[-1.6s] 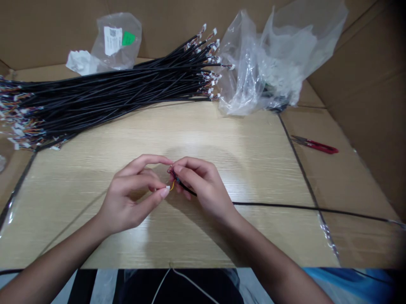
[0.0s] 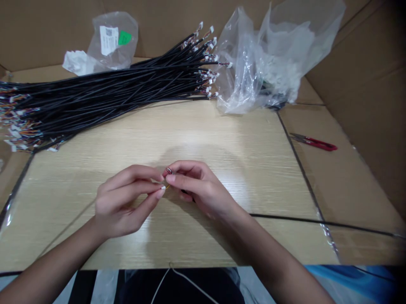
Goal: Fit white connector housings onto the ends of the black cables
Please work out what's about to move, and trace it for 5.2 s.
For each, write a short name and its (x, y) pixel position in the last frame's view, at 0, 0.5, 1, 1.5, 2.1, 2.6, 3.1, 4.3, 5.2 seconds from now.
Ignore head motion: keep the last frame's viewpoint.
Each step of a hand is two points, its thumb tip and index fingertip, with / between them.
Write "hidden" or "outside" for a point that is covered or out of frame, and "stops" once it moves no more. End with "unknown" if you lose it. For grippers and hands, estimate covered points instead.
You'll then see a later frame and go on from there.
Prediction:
small white connector housing: (163, 187) (156, 179) (157, 179) (158, 178) (159, 177) (161, 179) (160, 179) (158, 176) (158, 175)
black cable with colored wire ends: (287, 219) (285, 217) (283, 216) (280, 214) (278, 211) (283, 219) (285, 225) (280, 221) (279, 221)
left hand: (161, 189)/(163, 191) (156, 180)/(155, 187) (156, 180)/(156, 187) (158, 180)/(157, 184) (159, 178)/(158, 184) (159, 183)/(163, 183) (158, 184)/(165, 183) (160, 175)/(155, 188) (160, 175)/(157, 185)
right hand: (161, 179)/(165, 180) (161, 174)/(172, 184) (158, 183)/(171, 187) (158, 181)/(168, 187) (160, 178)/(165, 187) (158, 178)/(167, 184) (163, 172)/(171, 177) (159, 178)/(168, 186) (162, 177)/(168, 185)

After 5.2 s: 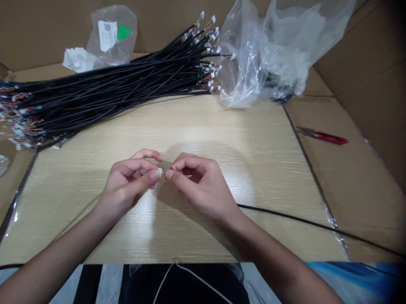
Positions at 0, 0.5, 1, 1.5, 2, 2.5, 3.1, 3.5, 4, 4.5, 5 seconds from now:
black cable with colored wire ends: (285, 216) (283, 215) (282, 216) (295, 224) (300, 230) (296, 229) (292, 224) (292, 225) (289, 222) stops
right hand: (164, 172)/(170, 181) (162, 172)/(167, 181) (156, 178)/(166, 183) (164, 168)/(171, 179) (164, 166)/(167, 168) (165, 167)/(168, 171) (170, 167)/(169, 172) (171, 168)/(171, 178) (172, 173)/(172, 185) (168, 172)/(170, 185) (169, 173)/(171, 185)

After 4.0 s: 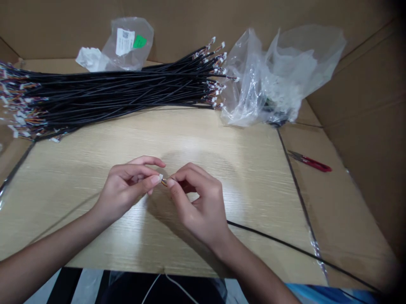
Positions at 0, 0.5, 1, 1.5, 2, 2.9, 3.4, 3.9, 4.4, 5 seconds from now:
black cable with colored wire ends: (277, 241) (276, 242) (274, 241) (274, 241) (274, 240) (268, 250) (264, 260) (267, 263) (278, 262) (285, 265)
right hand: (171, 180)/(169, 192) (168, 179)/(167, 192) (167, 179)/(168, 192) (167, 179)/(168, 192) (167, 178)/(168, 191) (162, 180)/(167, 193) (164, 178)/(169, 195) (164, 179)/(171, 194) (163, 185)/(174, 197) (166, 178)/(179, 202)

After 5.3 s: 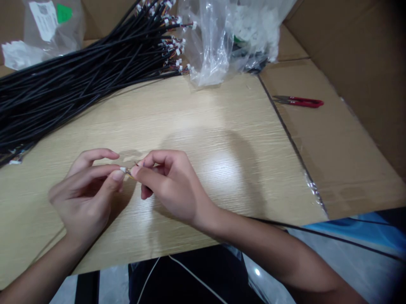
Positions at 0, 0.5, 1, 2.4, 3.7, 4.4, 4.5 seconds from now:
black cable with colored wire ends: (260, 220) (259, 220) (257, 220) (243, 225) (228, 229) (223, 228) (224, 227)
left hand: (123, 167)/(122, 173) (124, 167)/(125, 171) (125, 173)/(122, 170) (127, 171)/(128, 172) (126, 170)/(127, 173) (126, 167)/(129, 168) (127, 166)/(129, 168)
right hand: (115, 168)/(142, 187) (119, 168)/(140, 186) (119, 171)/(142, 186) (114, 171)/(131, 181) (126, 163)/(131, 174) (130, 167)/(128, 179) (130, 167)/(128, 179)

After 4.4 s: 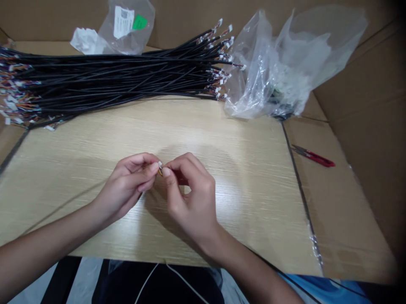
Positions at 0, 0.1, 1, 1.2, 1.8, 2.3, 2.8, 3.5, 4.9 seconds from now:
right hand: (166, 168)/(162, 179) (166, 168)/(162, 178) (161, 167)/(164, 176) (160, 168)/(162, 178) (161, 170)/(159, 178) (160, 171)/(160, 178) (162, 172)/(164, 180) (160, 173)/(163, 181) (158, 173)/(167, 184)

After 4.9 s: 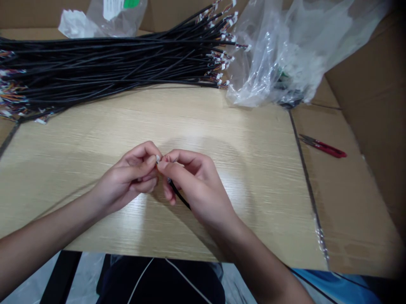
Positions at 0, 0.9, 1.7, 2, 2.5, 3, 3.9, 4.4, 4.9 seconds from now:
small white connector housing: (158, 158) (158, 158) (157, 159) (157, 160) (150, 153) (155, 159) stops
black cable with colored wire ends: (260, 250) (258, 247) (255, 250) (252, 249) (248, 247) (245, 246) (248, 249) (254, 252) (263, 256)
left hand: (162, 159)/(156, 166) (161, 160)/(156, 166) (158, 159)/(153, 171) (159, 159)/(153, 172) (151, 153)/(147, 166) (155, 157)/(150, 172) (157, 159)/(150, 174) (155, 159)/(152, 172) (153, 161)/(151, 171)
right hand: (150, 164)/(161, 176) (149, 167)/(160, 173) (151, 163)/(158, 173) (151, 164)/(159, 175) (148, 167)/(155, 167) (155, 162)/(157, 176) (154, 164)/(155, 179) (149, 166)/(156, 177) (149, 165)/(159, 178)

